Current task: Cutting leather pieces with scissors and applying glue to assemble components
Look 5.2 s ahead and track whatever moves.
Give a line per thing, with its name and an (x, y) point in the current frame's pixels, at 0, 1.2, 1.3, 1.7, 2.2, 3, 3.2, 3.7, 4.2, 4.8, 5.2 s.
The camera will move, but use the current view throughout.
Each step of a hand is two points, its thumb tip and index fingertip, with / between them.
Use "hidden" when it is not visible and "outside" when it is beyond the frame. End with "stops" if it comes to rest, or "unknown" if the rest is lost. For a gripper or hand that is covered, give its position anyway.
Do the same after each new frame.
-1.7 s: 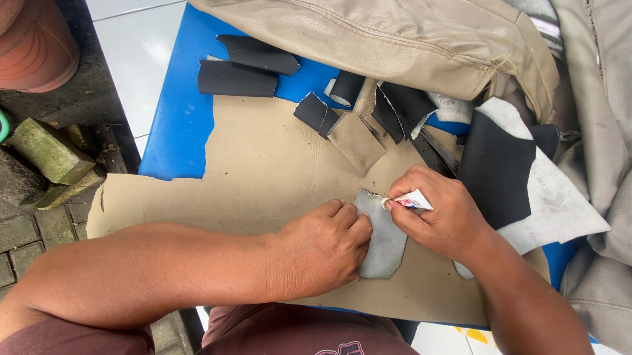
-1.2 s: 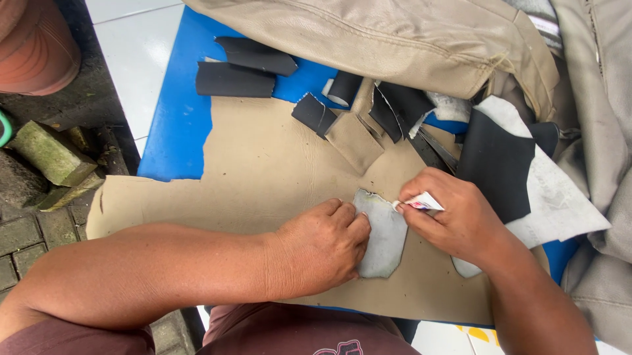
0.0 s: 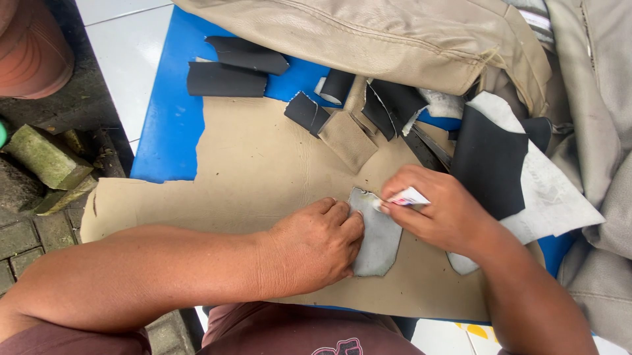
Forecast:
white glue tube: (405, 198) (395, 235) (389, 239) (393, 246) (394, 254) (395, 248) (394, 248) (384, 248) (413, 244) (441, 174) (419, 155)
small black leather piece with grey backing: (376, 235) (377, 203) (375, 203) (375, 205) (375, 202) (376, 204) (376, 204) (376, 197) (375, 214) stops
left hand: (355, 264)/(340, 245) (356, 235)/(351, 220) (354, 236)/(352, 220) (351, 235)/(350, 226) (351, 235)/(349, 225) (350, 231)/(350, 223) (349, 231)/(350, 223) (350, 230)/(352, 224) (354, 232)/(347, 221) (352, 227)/(355, 232) (351, 220)/(344, 227)
right hand: (383, 206)/(384, 201) (368, 245)/(369, 237) (366, 246)/(365, 241) (372, 249)/(377, 248) (368, 256)/(369, 257) (369, 255)/(368, 252) (368, 254)/(365, 251) (360, 250)/(361, 251) (397, 247)/(394, 251) (422, 190)/(440, 123) (416, 235)/(405, 219)

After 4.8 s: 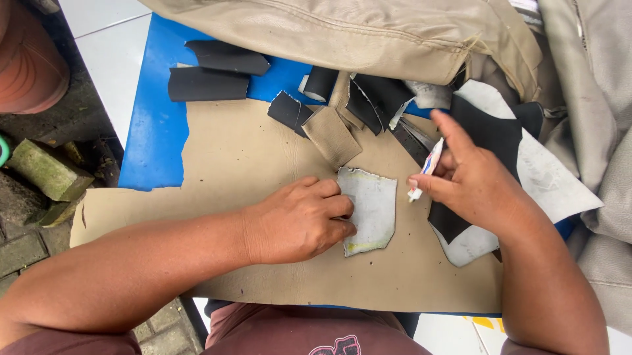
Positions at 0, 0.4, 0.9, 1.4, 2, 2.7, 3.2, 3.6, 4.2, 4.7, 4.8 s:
white glue tube: (429, 167) (401, 147) stops
small black leather piece with grey backing: (368, 210) (367, 208) (369, 205) (372, 192) (360, 188) (363, 190) (365, 187) (371, 189) (360, 188) (376, 194) (365, 178)
left hand: (345, 225)/(348, 229) (344, 217)/(337, 225) (349, 220)/(340, 225) (342, 190)/(334, 187) (345, 185)/(334, 181) (349, 199)/(347, 178) (345, 201)/(341, 173) (351, 197)/(357, 173) (344, 217)/(352, 174) (346, 198)/(353, 188) (330, 175)/(340, 167)
right hand: (415, 183)/(430, 114) (410, 229)/(399, 213) (403, 237)/(403, 217) (397, 201)/(405, 207) (377, 198)/(369, 184) (378, 200)/(379, 189) (378, 203)/(384, 189) (390, 183)/(384, 181) (370, 203)/(368, 190) (381, 205)/(381, 174) (377, 210)/(380, 171)

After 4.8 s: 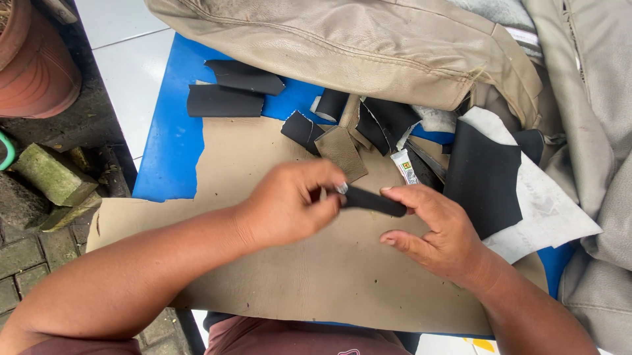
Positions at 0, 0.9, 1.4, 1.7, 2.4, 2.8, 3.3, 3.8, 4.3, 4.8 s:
white glue tube: (405, 169) (405, 169) (405, 169) (405, 169) (405, 169) (405, 169) (405, 169) (405, 172) (428, 203) (367, 216)
small black leather piece with grey backing: (372, 201) (305, 109) (271, 130) stops
curved black leather piece with printed grey backing: (530, 143) (530, 143) (530, 143) (530, 143) (527, 138) (503, 137) (381, 230) (372, 245) (378, 253) (370, 263)
beige folded leather patch: (341, 154) (341, 154) (341, 154) (341, 164) (299, 115) (286, 112) stops
small folded black leather scrap: (301, 131) (301, 131) (308, 136) (311, 138) (317, 143) stops
large black leather sheet with white backing: (504, 189) (504, 189) (504, 189) (504, 189) (555, 201) (511, 212) (520, 189) stops
left hand: (337, 194)/(347, 188) (292, 119)/(276, 111) (314, 177)/(335, 139) (334, 166)/(339, 156) (289, 142)/(293, 111) (329, 167)/(340, 148) (351, 212)/(368, 165) (347, 219)/(369, 189) (342, 221)/(355, 181) (330, 221)/(324, 208)
right hand: (382, 231)/(386, 193) (381, 221)/(378, 207) (380, 223)/(378, 212) (394, 215)/(390, 210) (457, 169)/(469, 153) (540, 132)/(548, 117) (414, 219)/(414, 182) (410, 189)/(412, 163) (415, 209)/(426, 194) (361, 217)/(362, 212)

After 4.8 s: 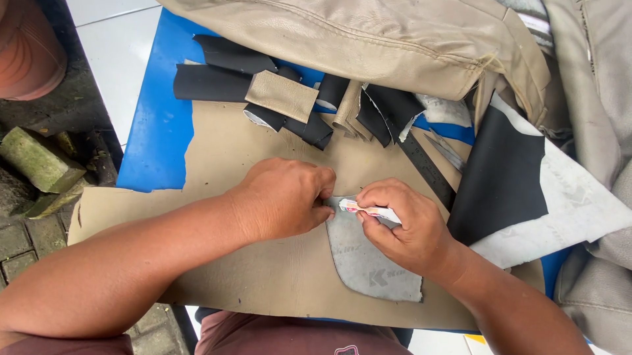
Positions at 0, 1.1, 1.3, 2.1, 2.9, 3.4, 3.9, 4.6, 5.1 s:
white glue tube: (370, 210) (401, 202) (373, 212) (440, 199) (411, 236) (421, 226) (416, 233) (450, 171) (436, 164)
curved black leather piece with printed grey backing: (367, 256) (374, 249) (370, 255) (373, 201) (364, 196) (365, 196) (365, 195) (371, 197) (380, 214)
left hand: (327, 213)/(320, 199) (327, 212)/(322, 201) (326, 211)/(320, 200) (357, 229)/(338, 240) (345, 231)/(338, 224) (342, 232)/(337, 222) (342, 232)/(337, 222) (354, 227)/(334, 231) (324, 231)/(322, 225)
right hand: (359, 209)/(361, 204) (396, 199)/(393, 198) (363, 205)/(358, 204) (416, 199)/(428, 188) (392, 233)/(393, 234) (402, 221)/(405, 226) (396, 230)/(394, 234) (430, 177)/(452, 122) (434, 247)/(394, 212)

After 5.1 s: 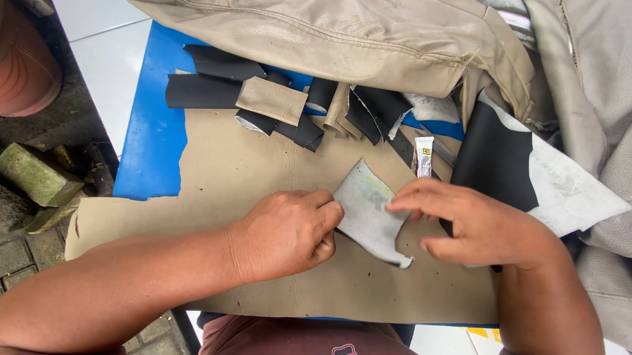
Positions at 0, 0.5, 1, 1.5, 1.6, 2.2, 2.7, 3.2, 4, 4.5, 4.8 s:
curved black leather piece with printed grey backing: (372, 212) (365, 202) (355, 201) (359, 199) (359, 198) (362, 195) (373, 200) (361, 199) (381, 236) (360, 175) (354, 228)
left hand: (321, 231)/(318, 226) (323, 206)/(312, 205) (324, 215)/(315, 206) (329, 222)/(328, 214) (324, 216)/(323, 206) (345, 220)/(355, 206) (347, 242)/(355, 202) (330, 215)/(324, 206) (355, 197)/(347, 224) (339, 175)/(344, 165) (344, 192)/(351, 179)
right hand: (428, 243)/(388, 210) (401, 215)/(405, 220) (373, 222)/(367, 203) (369, 218)/(370, 198) (369, 218)/(369, 200) (373, 214)/(370, 198) (398, 188)/(383, 182) (369, 241)/(378, 228) (394, 218)/(396, 229) (362, 205)/(364, 198) (373, 251)/(371, 245)

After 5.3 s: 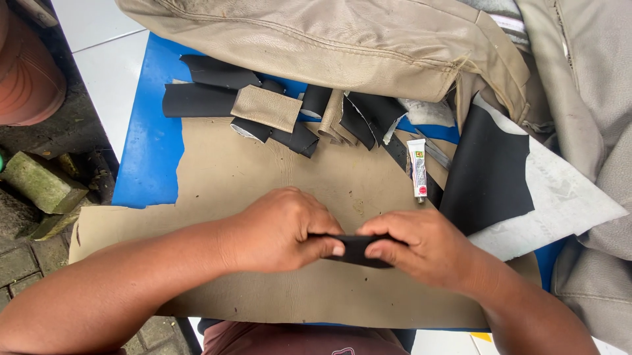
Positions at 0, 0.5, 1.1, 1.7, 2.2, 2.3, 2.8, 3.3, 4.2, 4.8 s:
white glue tube: (418, 169) (420, 166) (428, 156) (425, 155) (422, 157) (422, 156) (418, 146) stops
curved black leather piece with printed grey backing: (355, 248) (358, 234) (340, 191) (300, 119) (279, 96) stops
small folded black leather scrap: (297, 139) (297, 139) (297, 139) (297, 139) (297, 139) (297, 139) (297, 139) (297, 138) (344, 203) (403, 123)
black leather scrap with frayed white edges: (376, 117) (376, 117) (376, 117) (376, 117) (376, 117) (376, 117) (387, 154) (375, 129) stops
left hand: (344, 250)/(342, 245) (321, 219)/(329, 215) (307, 184)/(322, 180) (304, 147)/(306, 157) (292, 142)/(303, 127) (321, 175)/(333, 167) (331, 187)/(333, 153) (331, 193)/(333, 171) (343, 201)/(356, 179) (243, 127)/(242, 132)
right hand: (369, 249)/(359, 238) (418, 176)/(425, 143) (414, 169)/(431, 149) (416, 170)/(430, 149) (405, 171)/(415, 148) (384, 179)/(389, 154) (401, 178)/(402, 163) (386, 177)/(379, 154) (370, 214)/(374, 181) (406, 153)/(410, 143)

